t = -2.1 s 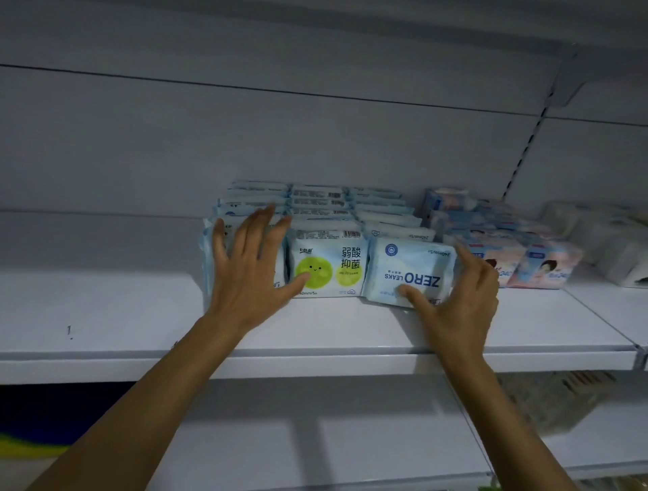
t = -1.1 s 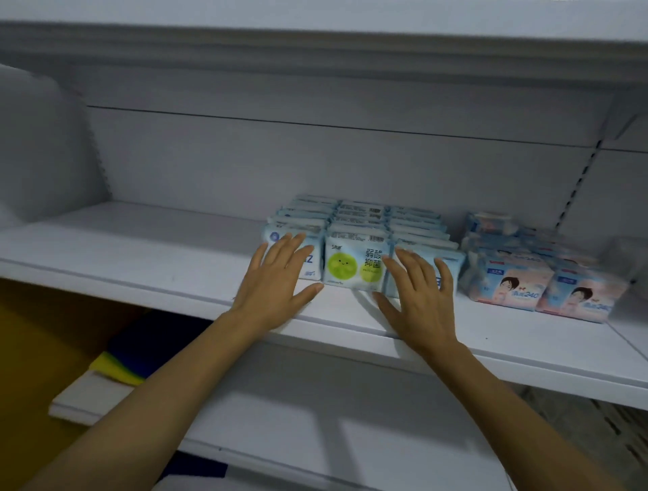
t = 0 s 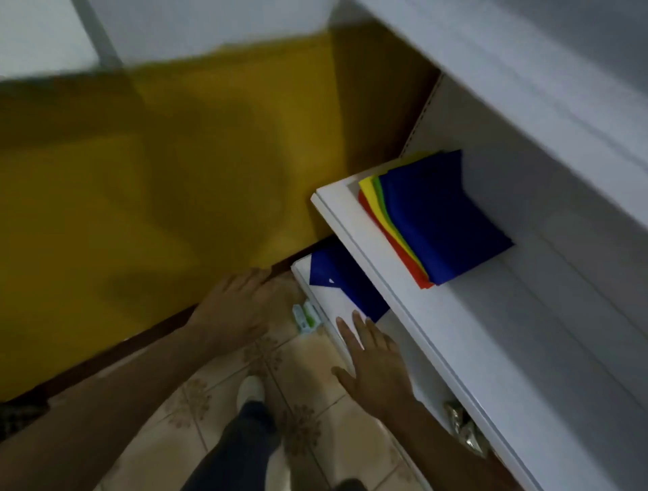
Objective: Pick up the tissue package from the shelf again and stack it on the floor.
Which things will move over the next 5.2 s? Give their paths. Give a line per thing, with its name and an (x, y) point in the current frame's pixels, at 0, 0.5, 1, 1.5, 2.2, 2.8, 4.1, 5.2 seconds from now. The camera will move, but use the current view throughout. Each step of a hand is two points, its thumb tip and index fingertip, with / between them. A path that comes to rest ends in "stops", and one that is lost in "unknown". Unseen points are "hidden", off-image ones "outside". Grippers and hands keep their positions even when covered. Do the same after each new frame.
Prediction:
blue tissue pack with green circles: (301, 318) (301, 318) (301, 318) (295, 312) (334, 306) hidden outside outside
blue tissue pack with green circles: (312, 314) (312, 314) (312, 314) (308, 309) (351, 290) hidden outside outside
left hand: (268, 316)/(267, 283) (275, 327)/(274, 311) (299, 325)/(292, 331) (297, 316)/(296, 318) (340, 321)/(346, 254) unknown
right hand: (329, 366)/(342, 330) (304, 332)/(310, 325) (310, 317)/(316, 313) (303, 314)/(309, 311) (358, 310)/(364, 311) unknown

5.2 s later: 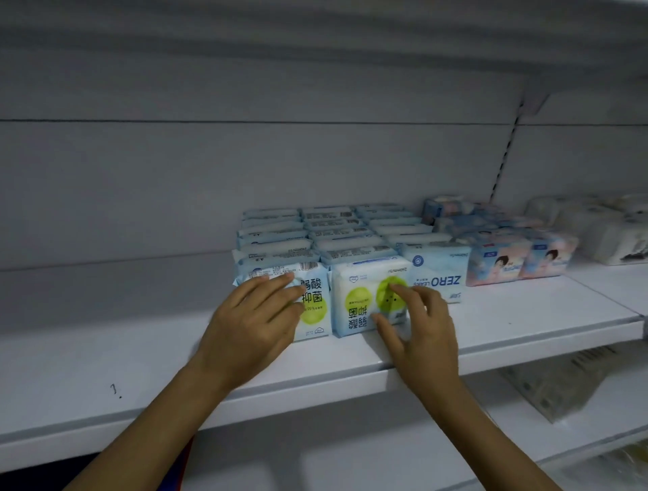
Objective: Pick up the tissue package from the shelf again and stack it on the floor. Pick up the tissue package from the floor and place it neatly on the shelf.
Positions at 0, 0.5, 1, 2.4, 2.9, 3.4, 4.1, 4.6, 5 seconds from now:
blue tissue pack with green circles: (289, 306) (337, 336) hidden hidden hidden hidden hidden hidden hidden
blue tissue pack with green circles: (370, 296) (358, 290) (358, 290) hidden hidden hidden hidden hidden hidden
white tissue pack with cat print: (620, 239) (620, 239) (620, 239) (600, 260) (632, 268) outside outside outside outside
left hand: (296, 317)/(300, 301) (560, 423)/(556, 354) outside outside outside outside outside outside (647, 214)/(616, 218)
right hand: (377, 316)/(392, 288) (643, 419)/outside outside outside outside outside outside outside (628, 200)/(619, 199)

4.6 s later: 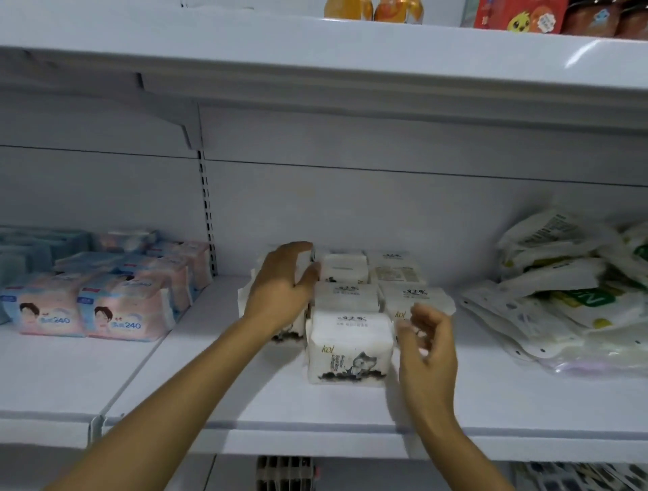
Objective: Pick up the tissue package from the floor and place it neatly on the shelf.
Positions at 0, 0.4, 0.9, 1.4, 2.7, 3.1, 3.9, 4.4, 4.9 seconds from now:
white tissue pack with cat print: (343, 268) (335, 269) (338, 268) (328, 236) (339, 266) (341, 271) stops
left hand: (321, 264)/(312, 241) (337, 283)/(315, 283) (339, 282)/(317, 269) (335, 273)/(312, 233) (333, 279)/(303, 275) (327, 276)/(300, 267) (259, 229)/(271, 229) (317, 256)/(314, 246) (329, 254)/(313, 230)
right hand: (398, 312)/(405, 297) (338, 262)/(339, 260) (339, 255)/(340, 258) (358, 210)/(354, 213) (351, 277)/(335, 237) (347, 290)/(334, 251) (289, 297)/(305, 261) (335, 241)/(334, 235) (348, 233)/(340, 236)

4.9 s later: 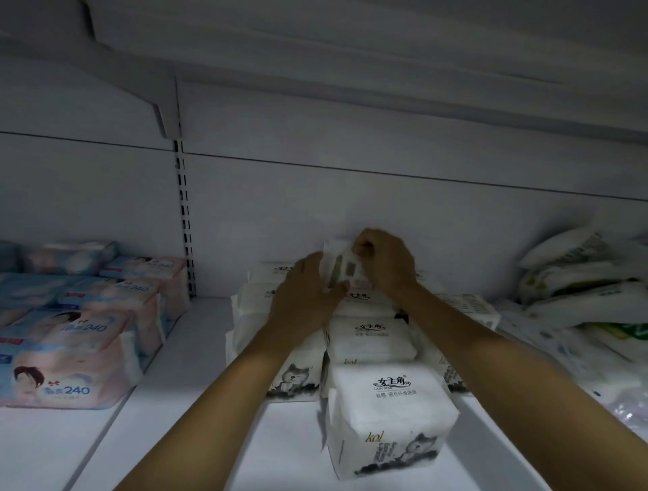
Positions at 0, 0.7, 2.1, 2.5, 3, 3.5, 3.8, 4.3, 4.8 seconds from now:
white tissue pack with cat print: (344, 266) (358, 219) (341, 272) (358, 278) stops
white tissue pack with cat print: (469, 310) (469, 310) (469, 310) (469, 310) (524, 321) (592, 253) (593, 272) (554, 267) (478, 237)
left hand: (347, 277)/(324, 246) (339, 242)/(321, 200) (354, 306)/(323, 253) (357, 305)/(330, 271) (479, 322)/(464, 262) (537, 258)/(504, 225) (540, 301)/(520, 256) (507, 278)/(475, 231) (478, 279)/(442, 254)
right hand: (364, 249)/(355, 253) (395, 169)/(364, 208) (336, 282)/(334, 256) (404, 248)/(399, 257) (469, 308)/(473, 301) (617, 231)/(596, 201) (583, 258)/(515, 269) (523, 296)/(558, 237) (475, 267)/(474, 212)

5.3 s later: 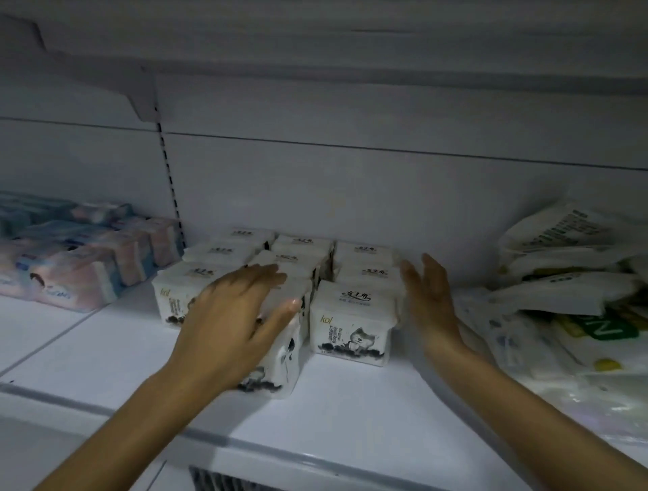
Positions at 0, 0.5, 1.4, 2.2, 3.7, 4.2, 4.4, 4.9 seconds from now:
pink and blue tissue pack: hidden hidden (53, 230) (53, 230) (16, 174) (7, 173) outside (18, 183)
left hand: (297, 302)/(285, 281) (294, 301)/(288, 297) outside/(30, 301) outside (16, 158)/(39, 172) (3, 173)/(26, 156) (1, 161)/(7, 139) (22, 211)/(34, 151)
right hand: (400, 267)/(403, 262) (394, 272)/(372, 277) outside/(73, 282) (18, 239)/(32, 233) (16, 171)/(78, 170) (7, 201)/(46, 152) outside/(35, 146) (18, 177)/(55, 197)

